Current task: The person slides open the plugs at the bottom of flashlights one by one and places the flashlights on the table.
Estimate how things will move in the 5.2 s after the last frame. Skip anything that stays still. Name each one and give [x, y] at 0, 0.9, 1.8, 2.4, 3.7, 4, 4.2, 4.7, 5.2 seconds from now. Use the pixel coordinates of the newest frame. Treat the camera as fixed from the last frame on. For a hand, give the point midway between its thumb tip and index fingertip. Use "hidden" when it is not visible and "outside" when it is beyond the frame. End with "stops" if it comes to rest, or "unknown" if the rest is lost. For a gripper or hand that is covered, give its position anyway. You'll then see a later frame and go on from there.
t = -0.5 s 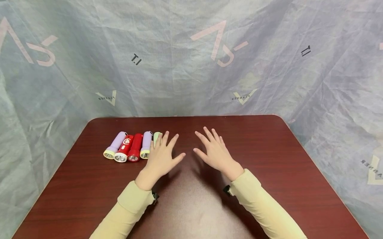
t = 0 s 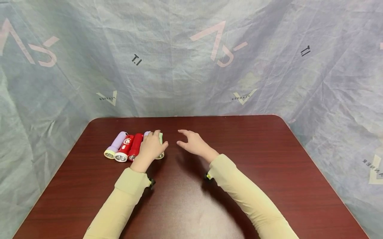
light green flashlight: [160, 145] [161, 146] [165, 144] [168, 136] [177, 137] [180, 138] [180, 138] [184, 140] [185, 143]
left hand: [163, 137] [159, 140] [162, 140] [166, 131] [175, 134] [178, 135] [178, 136] [182, 136] [185, 134]
right hand: [178, 136] [164, 141] [167, 141] [170, 133] [182, 135] [184, 136] [186, 137] [189, 139] [191, 142]

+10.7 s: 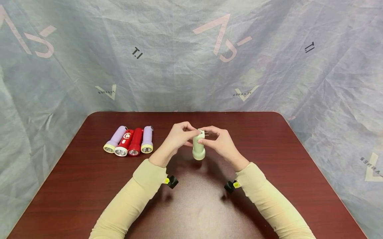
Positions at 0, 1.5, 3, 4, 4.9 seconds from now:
light green flashlight: [199, 145] [210, 139] [228, 134] [233, 135] [231, 140]
left hand: [199, 132] [209, 136] [227, 131] [234, 136] [232, 140]
right hand: [199, 136] [213, 126] [231, 126] [237, 128] [233, 134]

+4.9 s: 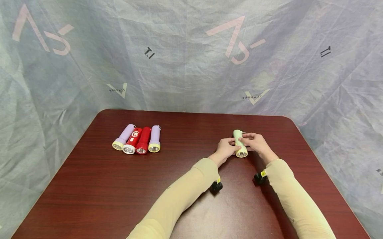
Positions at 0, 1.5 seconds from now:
left hand: [240, 143] [231, 134]
right hand: [242, 137] [237, 128]

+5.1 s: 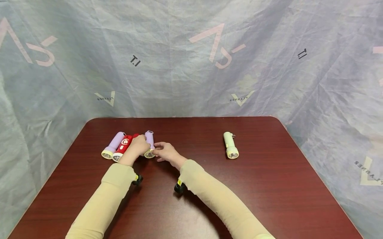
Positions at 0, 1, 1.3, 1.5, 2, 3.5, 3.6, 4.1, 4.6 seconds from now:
purple flashlight with yellow rim: [150, 144] [153, 141] [154, 140] [155, 139] [159, 138] [166, 137] [166, 137] [171, 140] [174, 142]
left hand: [147, 141] [150, 139] [152, 138] [153, 137] [156, 136] [163, 131] [164, 131] [170, 133] [174, 135]
right hand: [152, 149] [155, 147] [156, 146] [157, 145] [163, 144] [172, 143] [173, 142] [175, 140] [178, 140]

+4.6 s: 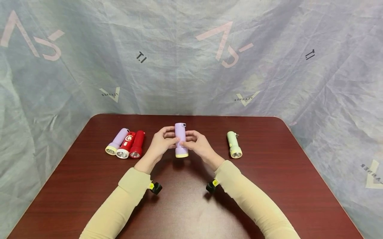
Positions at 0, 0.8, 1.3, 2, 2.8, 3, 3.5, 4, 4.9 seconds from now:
purple flashlight with yellow rim: [181, 140] [184, 142] [185, 142] [188, 143] [190, 145] [190, 144] [192, 143] stops
left hand: [178, 133] [181, 128] [182, 130] [185, 132] [189, 135] [189, 135] [189, 133] stops
right hand: [183, 139] [186, 140] [187, 141] [190, 135] [191, 134] [191, 134] [193, 133] stops

